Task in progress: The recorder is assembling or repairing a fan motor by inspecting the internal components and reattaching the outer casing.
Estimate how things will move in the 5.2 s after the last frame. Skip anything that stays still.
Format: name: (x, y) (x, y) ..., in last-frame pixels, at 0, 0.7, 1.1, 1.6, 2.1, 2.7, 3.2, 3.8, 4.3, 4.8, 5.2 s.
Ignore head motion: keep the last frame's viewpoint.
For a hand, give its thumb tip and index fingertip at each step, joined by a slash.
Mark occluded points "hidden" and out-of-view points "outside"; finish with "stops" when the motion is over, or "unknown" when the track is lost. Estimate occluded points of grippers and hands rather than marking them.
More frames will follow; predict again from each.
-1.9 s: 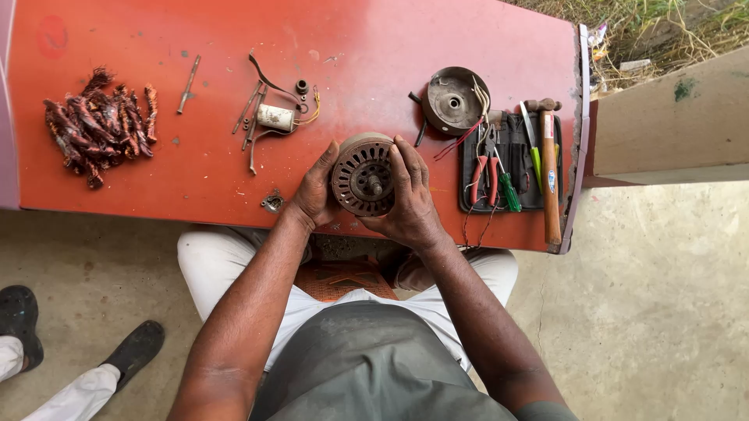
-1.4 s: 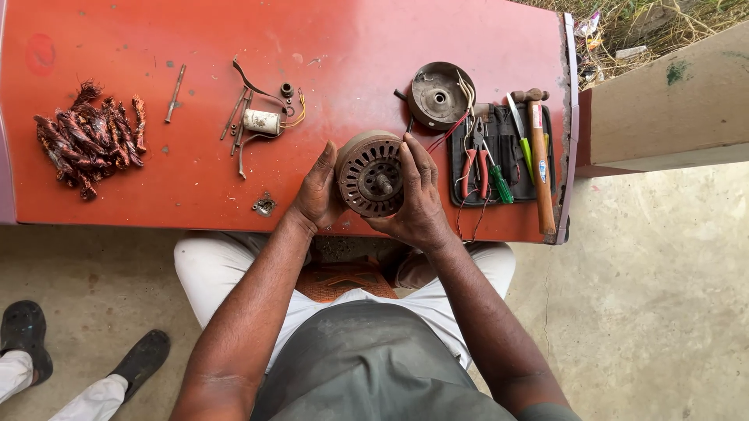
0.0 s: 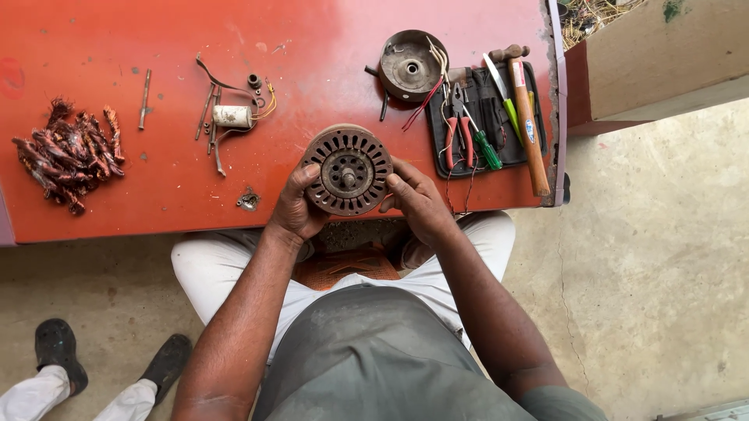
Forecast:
fan motor with slotted stator and shaft: (346, 171) (347, 176) (336, 173) (339, 173) (344, 174) (356, 184) stops
left hand: (311, 167)/(339, 149) (329, 177)/(326, 152) (315, 175)/(313, 150) (320, 177)/(312, 152) (324, 178)/(318, 156) (338, 194)/(327, 165) (337, 199)/(326, 167) (340, 193)/(329, 168) (339, 190)/(328, 167) (329, 186)/(326, 168) (327, 184)/(323, 168)
right hand: (390, 176)/(376, 157) (393, 184)/(379, 163) (395, 191)/(376, 170) (358, 215)/(356, 195) (363, 216)/(361, 197) (370, 226)/(370, 202) (371, 229)/(371, 200) (376, 223)/(373, 199) (376, 221)/(372, 198) (394, 203)/(376, 196) (405, 192)/(375, 192)

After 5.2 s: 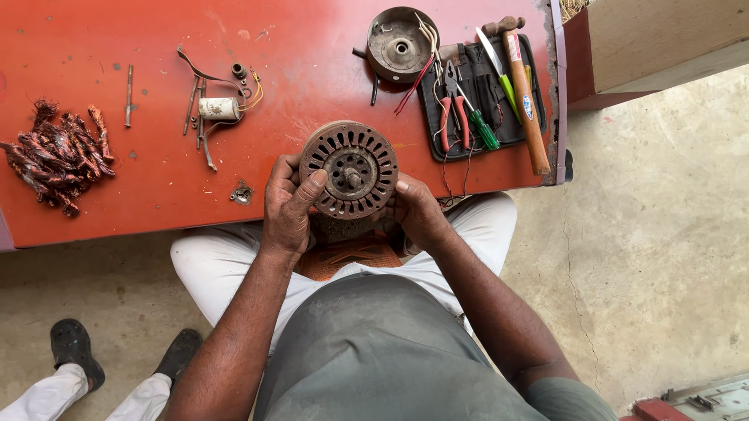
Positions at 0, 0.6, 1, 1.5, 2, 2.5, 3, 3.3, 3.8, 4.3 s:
fan motor with slotted stator and shaft: (349, 171) (350, 173) (348, 173) (362, 177) (401, 193) (419, 193) (399, 202) (390, 185) (357, 183) (352, 191)
left hand: (318, 176)/(314, 160) (325, 190)/(316, 165) (327, 189)/(316, 171) (360, 215)/(334, 178) (412, 296)/(414, 260) (298, 231)/(294, 227) (373, 259)/(355, 230) (401, 258)/(362, 182) (343, 205)/(321, 170) (320, 198)/(322, 157)
right hand: (400, 180)/(370, 181) (381, 202)/(384, 154) (351, 230)/(401, 144) (352, 225)/(405, 137) (455, 206)/(399, 177) (479, 195)/(384, 164) (458, 215)/(392, 184) (401, 226)/(399, 147) (346, 242)/(403, 150) (381, 208)/(371, 181)

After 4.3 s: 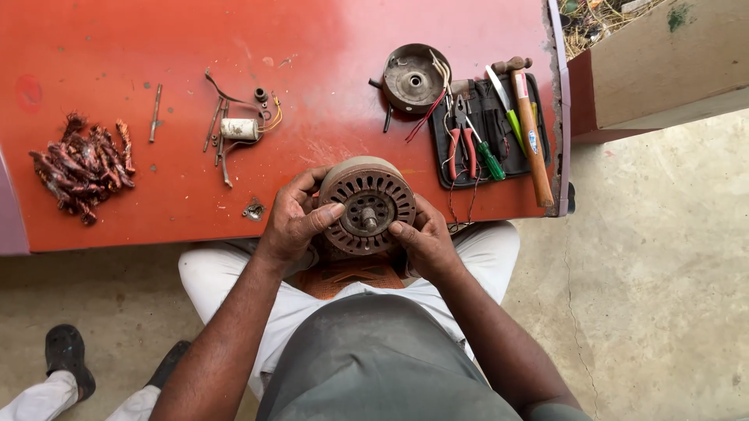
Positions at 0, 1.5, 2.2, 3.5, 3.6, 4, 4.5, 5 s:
fan motor with slotted stator and shaft: (366, 207) (397, 137) (394, 144) (367, 224) (367, 223) (376, 213) (351, 211) (337, 231)
left hand: (337, 212)/(340, 174) (364, 143)/(365, 116) (360, 149)/(363, 120) (336, 226)/(341, 214) (337, 224)/(341, 214) (317, 215)/(337, 210) (306, 206)/(339, 198) (338, 216)/(363, 200)
right hand: (393, 225)/(384, 199) (442, 148)/(426, 141) (439, 155)/(424, 148) (401, 219)/(390, 220) (400, 220)/(389, 216) (405, 215)/(395, 196) (382, 211)/(369, 193) (373, 226)/(352, 209)

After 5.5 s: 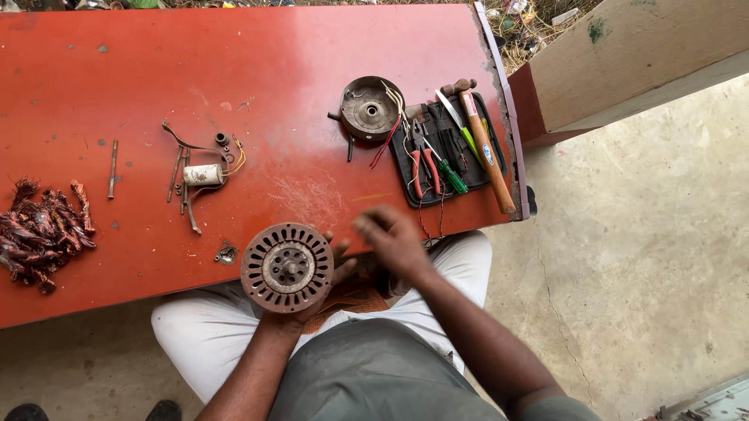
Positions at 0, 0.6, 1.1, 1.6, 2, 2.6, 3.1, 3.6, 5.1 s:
fan motor with slotted stator and shaft: (287, 268) (272, 262) (312, 211) (315, 206) (312, 207) (309, 204) (310, 206) (316, 201) (309, 200)
round gray metal motor cover: (372, 109) (372, 109) (372, 109) (366, 108) (375, 114) (402, 172) (353, 35) (338, 47) (337, 214)
bundle of red and white wires: (399, 119) (409, 109) (459, 130) (462, 135) stops
left hand: (273, 242)/(309, 228) (254, 238)/(303, 221) (301, 188)/(336, 185) (304, 180)/(344, 184) (301, 178)/(341, 184) (294, 177)/(343, 181) (294, 177)/(339, 182) (300, 171)/(347, 179) (259, 231)/(303, 235)
right hand: (355, 224)/(355, 220) (407, 120)/(420, 113) (443, 148)/(453, 149) (395, 110)/(413, 99) (406, 127)/(402, 124) (412, 189)/(419, 170) (370, 67)/(367, 36) (334, 81)/(338, 17) (332, 261)/(372, 176)

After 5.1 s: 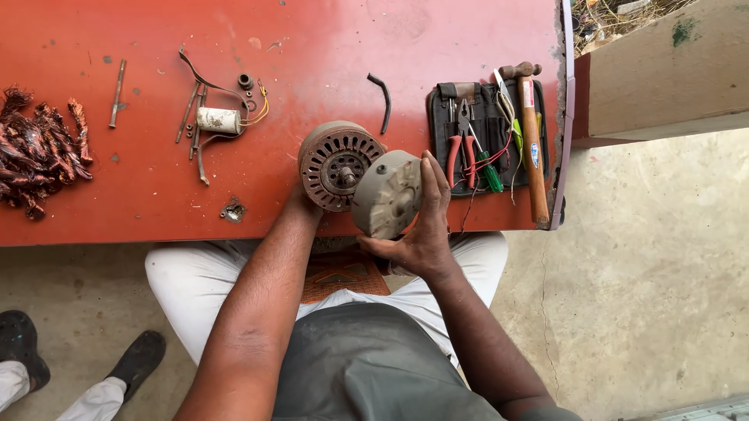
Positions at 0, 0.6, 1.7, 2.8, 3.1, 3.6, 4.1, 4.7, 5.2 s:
round gray metal motor cover: (390, 195) (385, 198) (402, 194) (403, 218) (399, 207) (400, 206) (405, 197) (404, 193) (410, 211)
left hand: (282, 190)/(327, 202) (279, 182)/(322, 194) (325, 133)/(369, 150) (331, 137)/(376, 149) (322, 141)/(376, 151) (323, 138)/(372, 145) (323, 139)/(369, 146) (325, 136)/(369, 143) (319, 134)/(372, 145)
right hand: (361, 239)/(429, 159) (356, 239)/(417, 173) (369, 233)/(440, 169) (413, 249)/(379, 210) (419, 242)/(407, 200) (379, 246)/(442, 197) (413, 232)/(429, 184) (393, 233)/(439, 183) (386, 238)/(433, 191)

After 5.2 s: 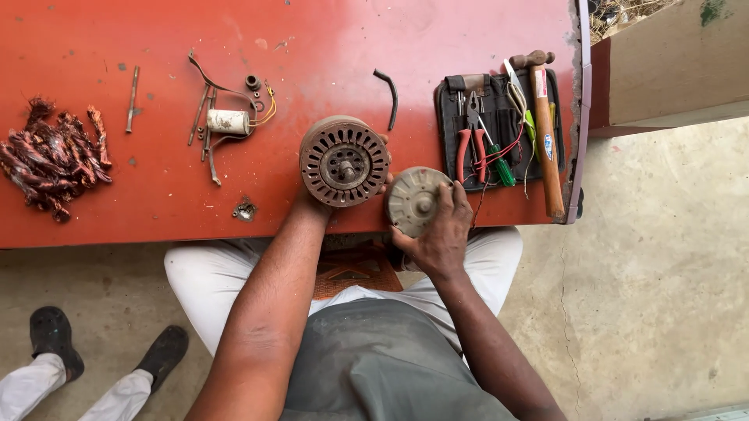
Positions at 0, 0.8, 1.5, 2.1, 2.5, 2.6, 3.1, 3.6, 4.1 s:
round gray metal motor cover: (420, 202) (344, 170) stops
left hand: (326, 126)/(380, 135) (329, 132)/(361, 131) unknown
right hand: (396, 230)/(444, 181) (328, 209)/(382, 147) (331, 216)/(379, 150) (329, 214)/(382, 146) (329, 214)/(382, 145) (329, 215)/(384, 143) (324, 214)/(385, 145) (327, 216)/(391, 144) (327, 218)/(388, 139)

